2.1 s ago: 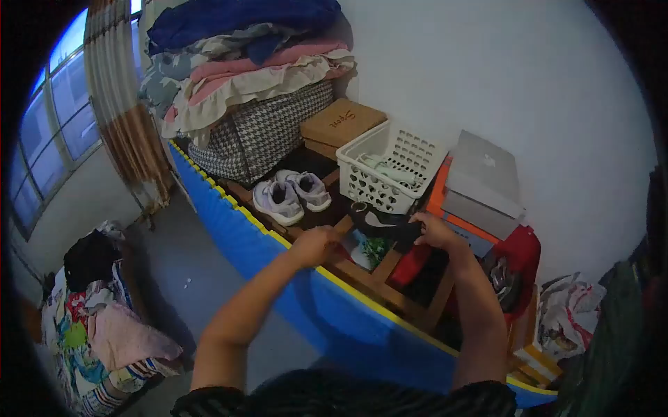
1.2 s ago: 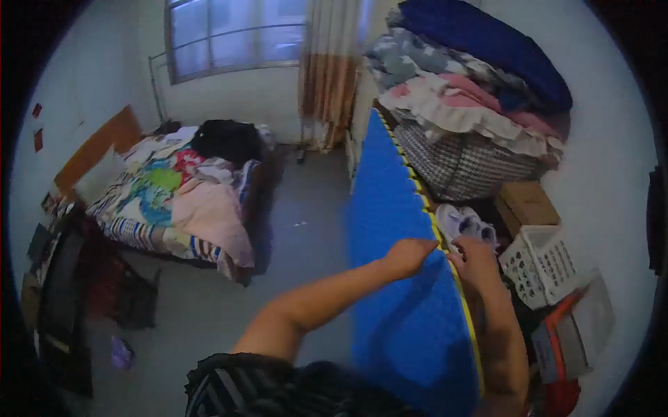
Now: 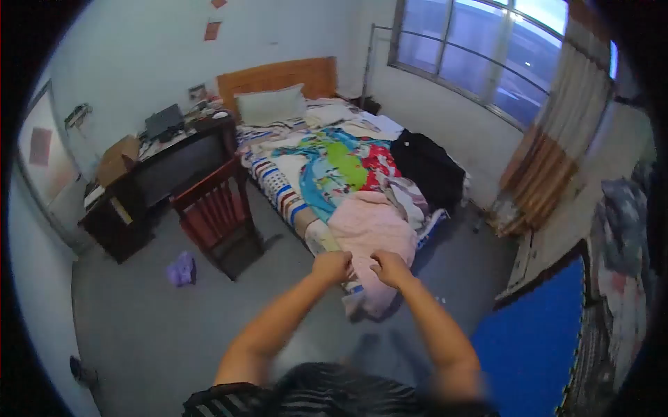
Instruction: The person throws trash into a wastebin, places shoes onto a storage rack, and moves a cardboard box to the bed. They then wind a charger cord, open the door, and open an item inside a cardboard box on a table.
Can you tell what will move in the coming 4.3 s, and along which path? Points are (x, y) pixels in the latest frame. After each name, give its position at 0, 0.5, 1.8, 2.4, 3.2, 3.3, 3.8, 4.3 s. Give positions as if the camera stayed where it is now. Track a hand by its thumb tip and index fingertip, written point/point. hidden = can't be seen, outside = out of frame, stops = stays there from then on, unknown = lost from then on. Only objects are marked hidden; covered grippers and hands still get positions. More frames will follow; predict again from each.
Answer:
red-brown wooden chair: (219, 219) (219, 219) (215, 217) (203, 216) (201, 215) (201, 215) (198, 216) (160, 235)
left hand: (349, 265)/(346, 263) (274, 233)/(273, 231) (169, 190)/(171, 190) (145, 191)/(148, 196) (144, 190)/(146, 194) (143, 190)/(146, 194) (138, 196)/(141, 199) (100, 225)/(104, 226)
right hand: (373, 266)/(374, 256) (302, 236)/(300, 228) (225, 154)/(227, 154) (205, 161)/(207, 162) (204, 163)/(204, 164) (205, 165)/(205, 166) (200, 166)/(199, 169) (147, 188)/(147, 192)

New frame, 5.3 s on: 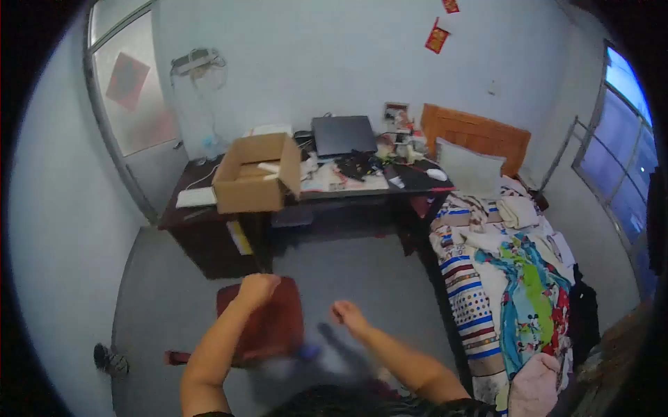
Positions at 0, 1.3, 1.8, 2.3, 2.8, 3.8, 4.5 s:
open cardboard box: (257, 173) (257, 173) (257, 173) (255, 168) (256, 162) (275, 123) (428, 147)
left hand: (275, 286)/(277, 281) (345, 172)/(346, 168) (276, 158)/(268, 146) (248, 179)/(242, 186) (254, 176)/(250, 177) (223, 148)/(228, 145) (372, 137)/(381, 144)
right hand: (336, 302)/(333, 310) (359, 181)/(358, 183) (319, 155)/(317, 157) (277, 154)/(286, 155) (283, 159)/(285, 149) (253, 148)/(287, 130) (419, 175)/(459, 167)

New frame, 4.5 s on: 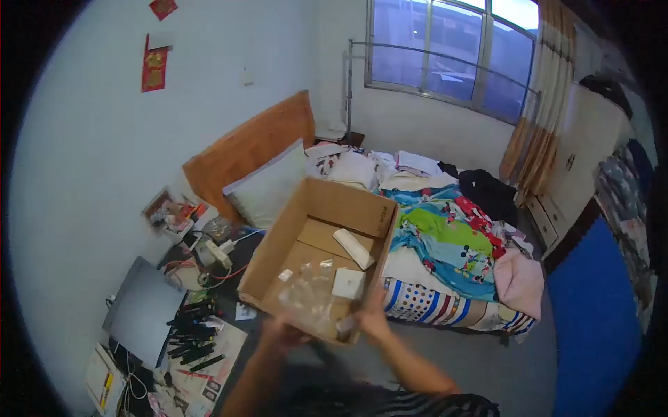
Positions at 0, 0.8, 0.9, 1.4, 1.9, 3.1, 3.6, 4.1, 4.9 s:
open cardboard box: (322, 259) (382, 245) (381, 243) (381, 235) (389, 236) (382, 240) (382, 240) (382, 240) hidden
left hand: (295, 321)/(299, 311) (366, 281)/(368, 280) (369, 276)/(372, 277) (355, 255)/(356, 257) (371, 255)/(363, 257) (309, 247)/(314, 243) (246, 288)/(242, 283) (247, 287)/(238, 281) (234, 326)/(230, 322)
right hand: (357, 314)/(380, 278) (403, 289)/(415, 276) (402, 287)/(410, 280) (401, 269)/(408, 265) (414, 267)/(420, 258) (343, 253)/(340, 252) (270, 270)/(267, 266) (259, 268)/(253, 257) (221, 285)/(213, 279)

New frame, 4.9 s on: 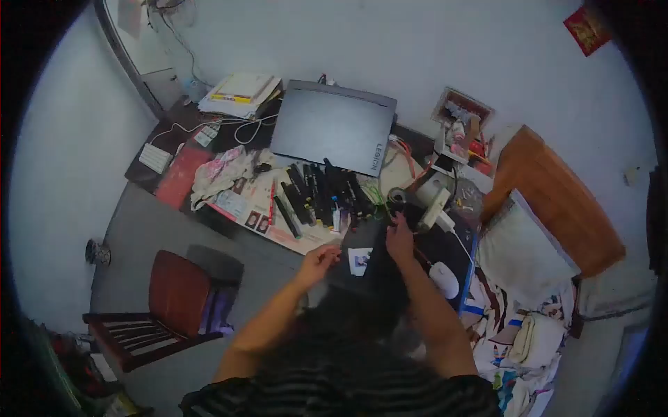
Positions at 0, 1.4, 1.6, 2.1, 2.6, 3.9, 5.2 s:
black charger with cord: hidden hidden hidden hidden hidden (220, 283) (207, 258)
left hand: (332, 255)/(338, 248) (255, 300)/(263, 296) (241, 301)/(247, 297) (174, 298)/(179, 294) (166, 291)/(170, 287) (176, 302)/(184, 299) (204, 269)/(210, 254)
right hand: (390, 228)/(396, 214) (346, 330)/(349, 327) (333, 316)/(336, 313) unknown

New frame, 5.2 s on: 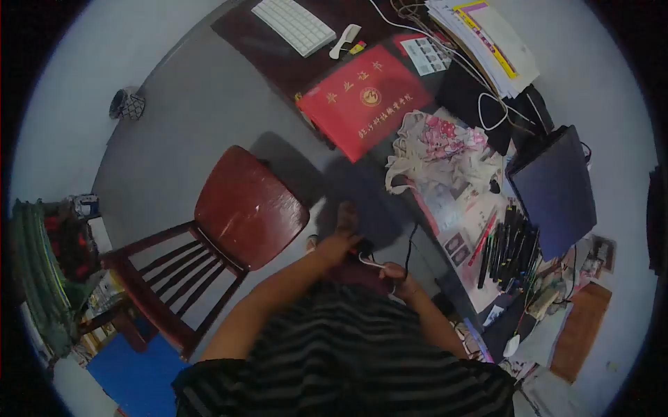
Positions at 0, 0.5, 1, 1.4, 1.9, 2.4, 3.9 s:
black charger with cord: (364, 249) (344, 258) (330, 273) (327, 274) (331, 267) (341, 265) (374, 258)
left hand: (347, 253)/(363, 236) (332, 271)/(339, 245) (322, 283)/(323, 265) (318, 285)/(320, 268) (319, 285)/(323, 271) (320, 282)/(331, 278) (366, 265)/(372, 242)
right hand: (386, 269)/(385, 274) (373, 286)/(367, 286) (362, 287)/(365, 279) (343, 284)/(346, 276) (353, 286)/(354, 282) (366, 264)/(358, 259) (385, 248)/(386, 249)

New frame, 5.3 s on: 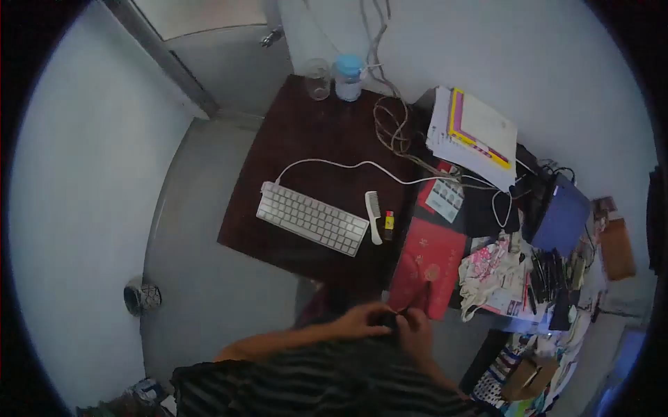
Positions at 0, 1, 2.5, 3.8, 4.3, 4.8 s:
black charger with cord: (388, 321) (220, 299) (173, 245) (194, 268) (218, 262) hidden
left hand: (386, 329)/(393, 311) (211, 300)/(222, 285) (165, 240)/(185, 233) (186, 248)/(202, 244) (244, 73)/(248, 69) (282, 40)/(279, 42)
right hand: (396, 319)/(405, 313) (215, 290)/(222, 289) (176, 237)/(183, 244) (196, 268)/(204, 273) (223, 263)/(226, 262) (216, 260)/(222, 262)

